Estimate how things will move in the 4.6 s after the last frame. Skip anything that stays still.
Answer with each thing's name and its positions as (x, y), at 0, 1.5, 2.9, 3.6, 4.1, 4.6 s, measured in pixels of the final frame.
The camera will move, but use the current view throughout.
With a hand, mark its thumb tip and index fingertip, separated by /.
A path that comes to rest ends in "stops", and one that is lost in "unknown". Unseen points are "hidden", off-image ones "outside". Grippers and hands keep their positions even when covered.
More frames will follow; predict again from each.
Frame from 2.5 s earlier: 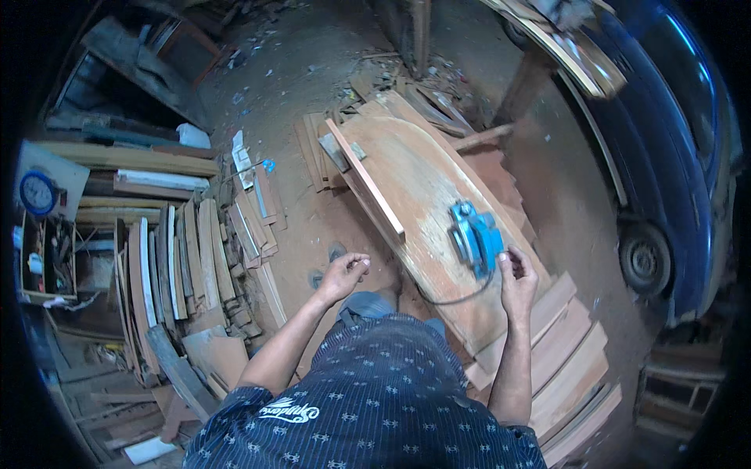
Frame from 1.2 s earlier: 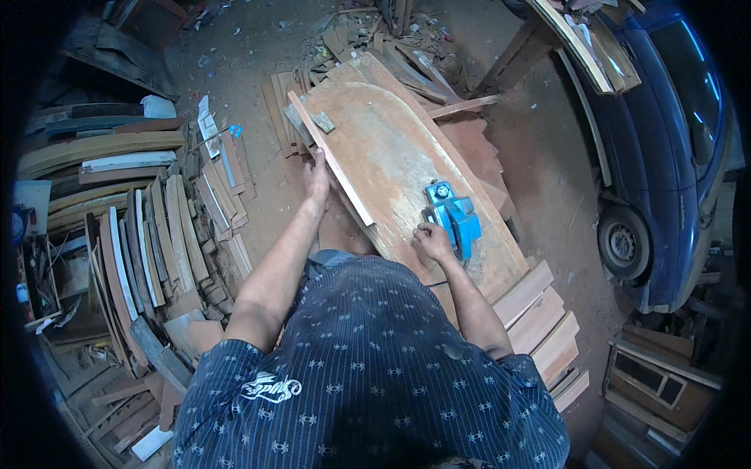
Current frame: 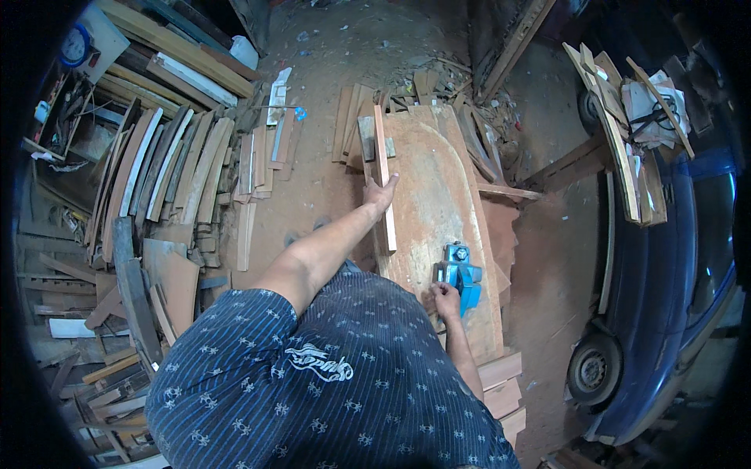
blue electric hand planer: (459, 278) (446, 289) (392, 256) (415, 278) (395, 282) (388, 242)
reddish wooden plank: (385, 176) (294, 217) (282, 217) (283, 223) (284, 229) (276, 230)
left hand: (397, 175)/(371, 178) (288, 216)/(292, 212) (277, 219)/(283, 219) (279, 227)/(285, 225) (279, 231)/(285, 229) (271, 233)/(277, 233)
right hand: (432, 285)/(435, 285) (459, 287)/(451, 295) (404, 264)/(400, 274) (434, 290)/(426, 299) (407, 295)/(405, 300) (402, 248)/(398, 261)

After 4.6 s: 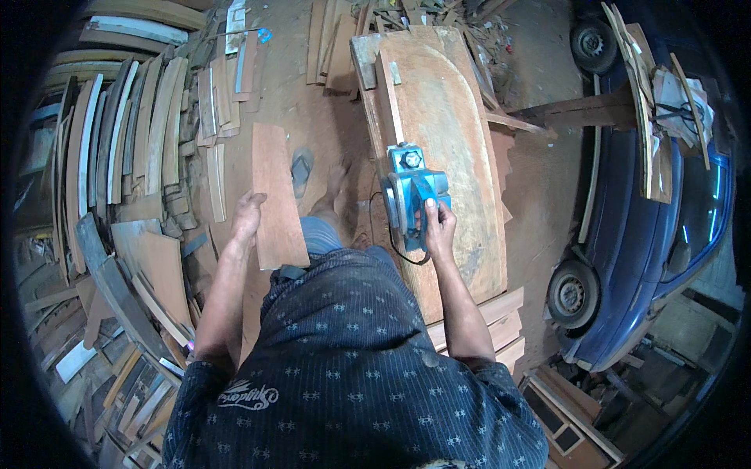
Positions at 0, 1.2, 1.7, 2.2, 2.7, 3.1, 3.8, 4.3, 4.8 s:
blue electric hand planer: (414, 195) (385, 56) (396, 90) (409, 154) (416, 198) (432, 249) (467, 243) stops
reddish wooden plank: (277, 197) (254, 186) (259, 187) (265, 192) (272, 191) (279, 195) (400, 114) stops
left hand: (263, 194)/(269, 191) (241, 186)/(245, 184) (245, 185)/(250, 181) (251, 189)/(256, 187) (259, 188)/(265, 185) (267, 192)/(271, 187) (415, 148)/(391, 125) (422, 148)/(401, 140) (420, 143)/(397, 138)
right hand: (429, 200)/(422, 212) (401, 28)/(393, 48) (414, 71)/(405, 90) (427, 154)/(419, 165) (435, 205)/(427, 215) (454, 255)/(445, 261) (420, 225)/(438, 195) (419, 196)/(427, 190) (417, 193)/(426, 185)

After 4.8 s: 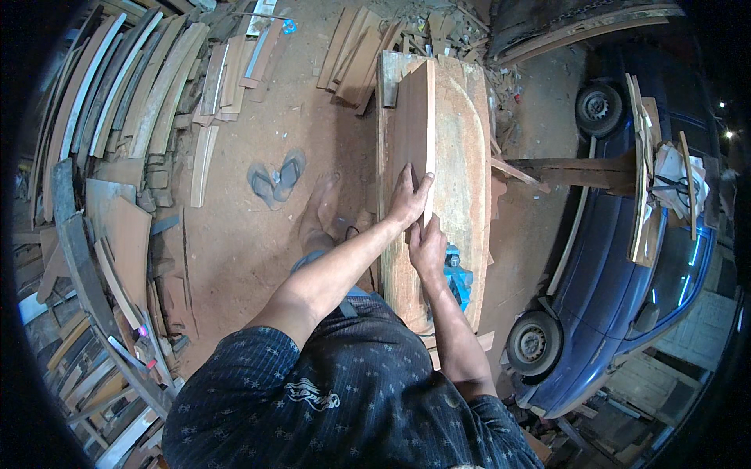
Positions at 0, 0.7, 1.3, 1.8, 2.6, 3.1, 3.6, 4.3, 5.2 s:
blue electric hand planer: (455, 279) (455, 279) (455, 279) (455, 279) (455, 279) (455, 279) (455, 279) (455, 279) (443, 291)
reddish wooden plank: (419, 141) (421, 131) (432, 147) (473, 167) (497, 186) (542, 244) (530, 310) (522, 326) (371, 140)
left hand: (432, 175)/(406, 164) (433, 168)/(406, 159) (434, 168)/(406, 159) (430, 172)/(410, 165) (427, 170)/(409, 165) (504, 304)/(489, 322) outside (446, 395)/(443, 366) (343, 163)/(345, 154)
right hand: (418, 224)/(428, 218) (418, 218)/(428, 214) (404, 231)/(413, 228) (402, 229)/(410, 227) (400, 229)/(407, 227) (396, 229)/(407, 221) (390, 229)/(404, 220) (383, 256)/(396, 246) (438, 296)/(442, 289)

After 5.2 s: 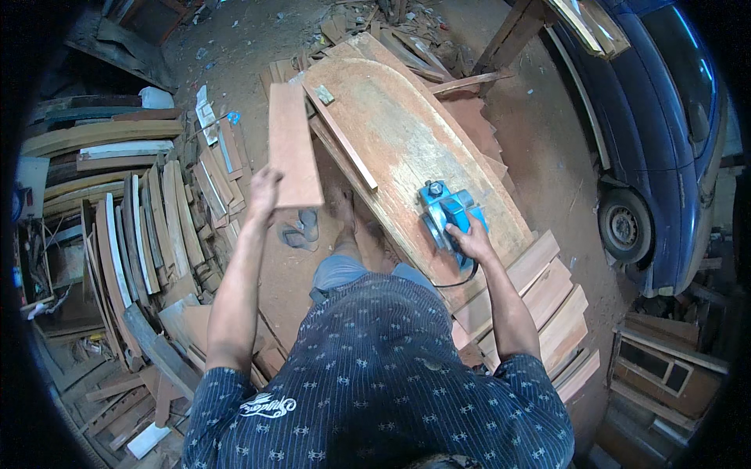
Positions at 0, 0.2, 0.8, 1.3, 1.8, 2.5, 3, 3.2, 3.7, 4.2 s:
blue electric hand planer: (452, 219) (433, 226) (377, 179) (326, 115) (297, 82) (376, 184) (440, 218) (447, 205) (416, 212) (416, 212)
reddish wooden plank: (293, 147) (268, 186) (269, 278) (276, 277) (278, 273) (291, 273) (283, 244) (277, 199) (339, 113) (348, 126)
left hand: (282, 174)/(286, 168) (254, 216)/(257, 213) (272, 282)/(265, 279) (272, 291)/(275, 294) (271, 292)/(274, 291) (280, 285)/(281, 284) (277, 260)/(277, 253) (288, 232)/(278, 218) (363, 177)/(350, 161) (360, 158)/(362, 152)
right hand: (449, 227)/(456, 219) (446, 223)/(441, 236) (383, 187)/(386, 200) (330, 108)/(335, 125) (298, 66)/(308, 83) (381, 192)/(386, 202) (450, 219)/(451, 231) (457, 200)/(464, 201) (347, 135)/(352, 131) (353, 140)/(361, 136)

